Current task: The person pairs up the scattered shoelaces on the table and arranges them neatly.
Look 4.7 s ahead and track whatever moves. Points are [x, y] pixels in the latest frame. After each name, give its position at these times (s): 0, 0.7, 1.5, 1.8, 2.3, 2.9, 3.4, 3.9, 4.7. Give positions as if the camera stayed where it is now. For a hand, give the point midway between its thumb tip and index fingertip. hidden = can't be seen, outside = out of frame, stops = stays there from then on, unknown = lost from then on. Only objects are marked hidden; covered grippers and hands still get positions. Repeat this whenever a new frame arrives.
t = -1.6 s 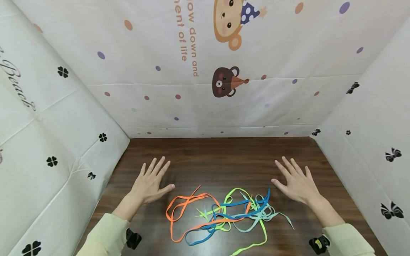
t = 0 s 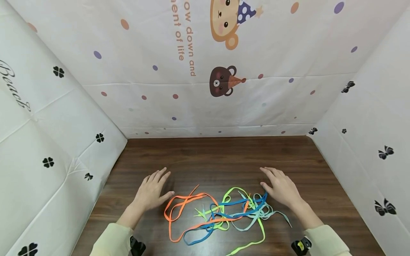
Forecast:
orange shoelace: [176, 197] [176, 197] [176, 197] [176, 197] [195, 198] [191, 195] [184, 198] [180, 196] [183, 187]
left hand: [172, 185] [178, 200] [193, 190] [196, 189] [196, 191] [191, 187] [183, 184] [170, 182] [154, 186]
right hand: [263, 178] [246, 185] [228, 194] [222, 197] [213, 200] [208, 200] [208, 200] [211, 194] [225, 186]

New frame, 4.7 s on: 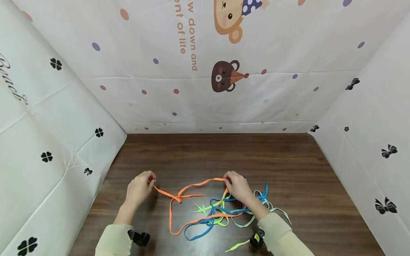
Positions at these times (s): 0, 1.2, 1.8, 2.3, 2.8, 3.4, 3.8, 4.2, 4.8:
orange shoelace: [187, 187] [207, 177] [208, 173] [210, 169] [210, 167] [214, 164] [215, 160] stops
left hand: [154, 182] [144, 182] [143, 176] [142, 172] [143, 168] [146, 161] [150, 152] [152, 149] [155, 158]
right hand: [226, 183] [250, 174] [260, 173] [271, 168] [279, 165] [285, 159] [282, 153] [284, 148] [281, 156]

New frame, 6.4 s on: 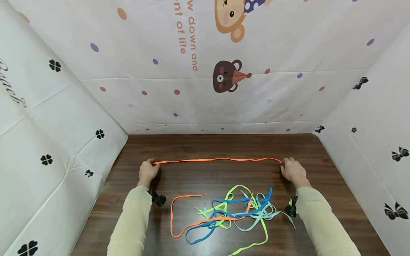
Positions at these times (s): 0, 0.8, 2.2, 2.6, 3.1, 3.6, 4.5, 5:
left hand: [155, 162] [164, 163] [200, 191] [202, 198] [200, 197] [193, 190] [164, 190] [153, 189]
right hand: [286, 166] [282, 163] [256, 178] [249, 186] [240, 196] [231, 207] [224, 221] [228, 210]

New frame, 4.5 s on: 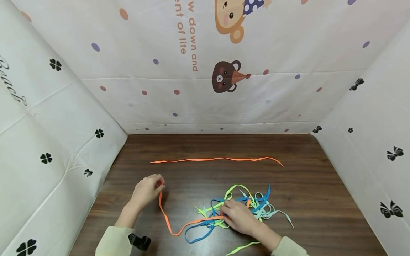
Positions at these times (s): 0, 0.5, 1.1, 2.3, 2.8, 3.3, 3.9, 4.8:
orange shoelace: [192, 223] [192, 217] [200, 200] [209, 183] [208, 182] [207, 181] [209, 180] [214, 169]
left hand: [164, 189] [153, 189] [145, 189] [141, 180] [139, 178] [134, 178] [135, 181] [142, 171]
right hand: [223, 220] [227, 208] [240, 195] [262, 189] [267, 188] [274, 186] [285, 181] [289, 169]

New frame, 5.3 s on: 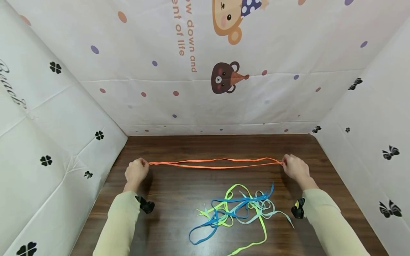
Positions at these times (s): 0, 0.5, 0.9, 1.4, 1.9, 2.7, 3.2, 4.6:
left hand: [145, 166] [146, 159] [148, 164] [149, 170] [150, 170] [154, 167] [155, 167] [171, 170]
right hand: [287, 164] [285, 157] [284, 161] [283, 165] [283, 166] [280, 166] [280, 166] [276, 178]

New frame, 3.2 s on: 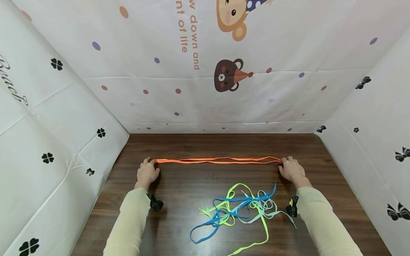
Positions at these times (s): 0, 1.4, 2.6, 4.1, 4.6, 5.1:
left hand: [156, 166] [172, 169] [202, 188] [237, 202] [245, 206] [245, 209]
right hand: [283, 166] [279, 178] [279, 192] [283, 183] [286, 179] [287, 177]

